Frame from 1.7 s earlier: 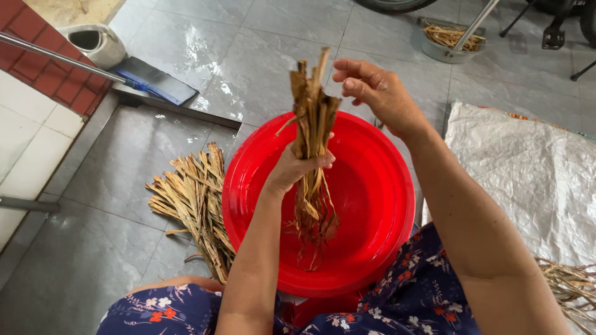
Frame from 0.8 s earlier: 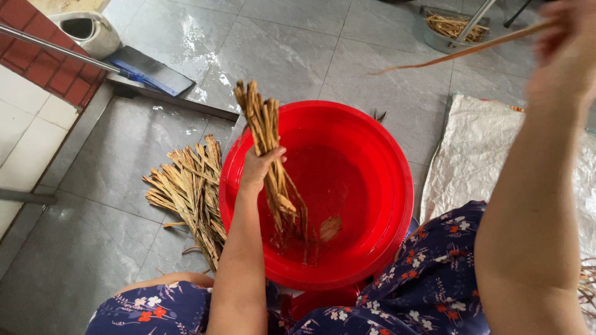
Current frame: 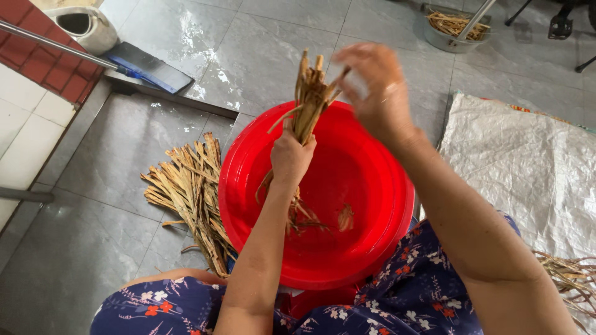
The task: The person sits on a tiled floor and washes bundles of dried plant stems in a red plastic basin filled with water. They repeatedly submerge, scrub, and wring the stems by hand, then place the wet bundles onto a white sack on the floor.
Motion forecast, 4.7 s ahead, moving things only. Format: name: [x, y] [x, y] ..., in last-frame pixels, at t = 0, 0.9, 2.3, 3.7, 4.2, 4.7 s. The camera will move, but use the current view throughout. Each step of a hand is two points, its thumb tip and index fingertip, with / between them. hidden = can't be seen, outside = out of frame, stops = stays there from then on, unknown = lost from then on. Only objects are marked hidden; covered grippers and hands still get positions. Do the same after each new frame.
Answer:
bundle of dried plant stems: [298, 140] [274, 162] [313, 138] [331, 133] hidden hidden
single dried plant stem: [333, 86] [400, 64] [352, 89] hidden hidden hidden
left hand: [311, 136]/[293, 125] [287, 153]/[280, 137] [329, 131]/[330, 124] [354, 148]/[350, 140] [331, 173]/[322, 148] [317, 179]/[315, 166]
right hand: [334, 82]/[332, 57] outside/[535, 12] [362, 59]/[357, 65] [315, 122]/[319, 108] unknown

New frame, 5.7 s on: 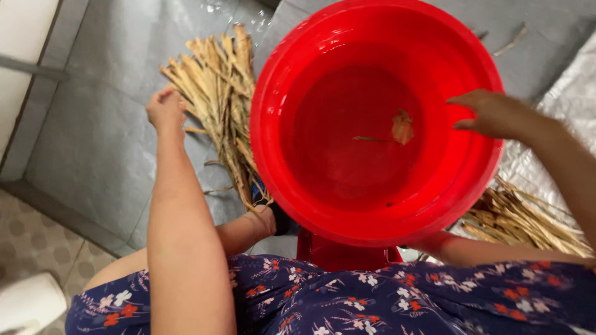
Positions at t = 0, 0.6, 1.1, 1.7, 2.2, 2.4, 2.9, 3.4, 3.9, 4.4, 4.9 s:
bundle of dried plant stems: hidden hidden hidden hidden [210, 89] [207, 119] [222, 66] [375, 131] [372, 160] [366, 142] [370, 143]
small brown leaf scrap: [402, 128] [366, 111] [355, 46] [305, 13] stops
left hand: [179, 92]/[175, 88] [210, 110]/[207, 107] [217, 106]/[212, 109] [265, 106]/[220, 93] [217, 103]/[202, 94] [205, 100]/[205, 98] [226, 47]/[226, 35] [379, 170]/[369, 157] [334, 147]/[331, 145] [359, 102]/[341, 111] [344, 95]/[342, 108]
right hand: [458, 130]/[452, 100] [362, 116]/[371, 110] [347, 15]/[342, 0] [321, 119]/[317, 108] [340, 130]/[333, 123] [339, 133]/[333, 127] [348, 109]/[340, 100] [363, 140]/[366, 140] [370, 160]/[364, 155] [387, 127]/[389, 127] [404, 86]/[399, 91]

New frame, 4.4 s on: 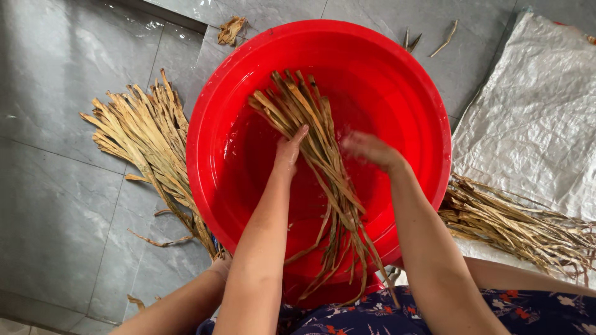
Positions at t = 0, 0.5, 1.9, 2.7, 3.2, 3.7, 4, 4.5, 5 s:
bundle of dried plant stems: [324, 163] [327, 166] [326, 162] [321, 166] [321, 164] [320, 157] [312, 160] [315, 153] [228, 103]
left hand: [307, 126]/[292, 131] [289, 125]/[292, 129] [280, 123]/[308, 125] [291, 137]/[292, 136] [314, 161]/[317, 159] [314, 154]/[313, 151] [326, 153]/[321, 153] [332, 143]/[329, 134] [238, 84]/[242, 72]
right hand: [342, 145]/[345, 140] [352, 97]/[348, 101] [313, 118]/[323, 111] [347, 111]/[342, 112] [326, 157]/[337, 146] [327, 151]/[324, 159] [315, 170]/[312, 165] [349, 182]/[342, 153] [348, 130]/[356, 112]

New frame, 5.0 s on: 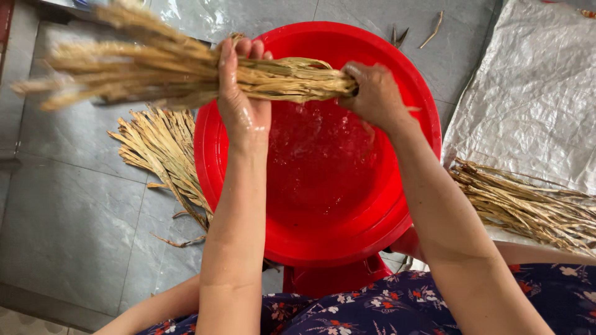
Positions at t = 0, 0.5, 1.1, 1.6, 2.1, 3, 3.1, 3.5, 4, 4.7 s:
bundle of dried plant stems: [228, 76] [274, 121] [270, 106] [269, 115] [267, 110] [268, 110] [270, 115] [275, 123] [298, 146] [298, 142]
left hand: [232, 53]/[236, 46] [273, 128]/[282, 126] [276, 134]/[306, 120] [280, 134]/[293, 121] [271, 145]/[297, 136] [322, 147]/[323, 145] [322, 164]/[321, 163] [319, 170]/[314, 164] [268, 132]/[272, 133] [280, 128]/[289, 123]
right hand: [336, 101]/[340, 83] [319, 148]/[316, 135] [290, 125]/[306, 105] [284, 136]/[301, 115] [358, 106]/[355, 112] [327, 142]/[329, 142] [335, 142]/[339, 136] [296, 156]/[307, 132] [334, 187]/[343, 186] [288, 130]/[301, 120]

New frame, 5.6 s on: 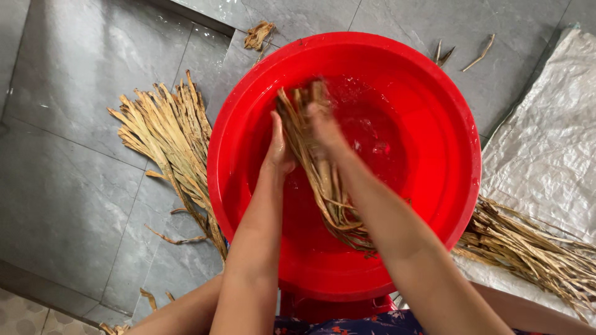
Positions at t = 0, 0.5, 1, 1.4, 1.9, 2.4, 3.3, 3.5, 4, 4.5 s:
bundle of dried plant stems: [321, 172] [319, 176] [322, 194] [320, 167] [348, 247] [370, 179] [371, 163] [416, 152] [559, 258] [474, 252]
left hand: [268, 116]/[306, 115] [293, 136]/[297, 131] [318, 160]/[315, 156] [331, 141]/[325, 128] [382, 207]/[381, 169] [375, 174]/[369, 127] [312, 207]/[308, 177] [344, 187]/[331, 139] [582, 222]/[592, 190] outside
right hand: [315, 108]/[321, 111] [326, 118]/[329, 127] [322, 156]/[320, 151] [333, 150]/[337, 127] [403, 198]/[391, 114] [367, 188]/[381, 139] [383, 149]/[395, 138] [414, 128]/[436, 103] outside [366, 250]/[420, 168]

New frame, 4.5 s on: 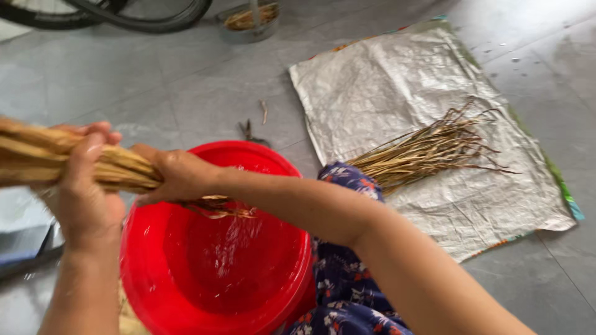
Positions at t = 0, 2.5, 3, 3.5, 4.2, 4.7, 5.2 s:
bundle of dried plant stems: [121, 169] hidden [436, 140] [412, 170] hidden hidden hidden
left hand: [95, 145]/[77, 141] [127, 239]/[117, 213] [134, 245]/[128, 220] [131, 257]/[125, 233] [131, 257]/[120, 233] [83, 315]/[68, 298] [146, 326]/outside

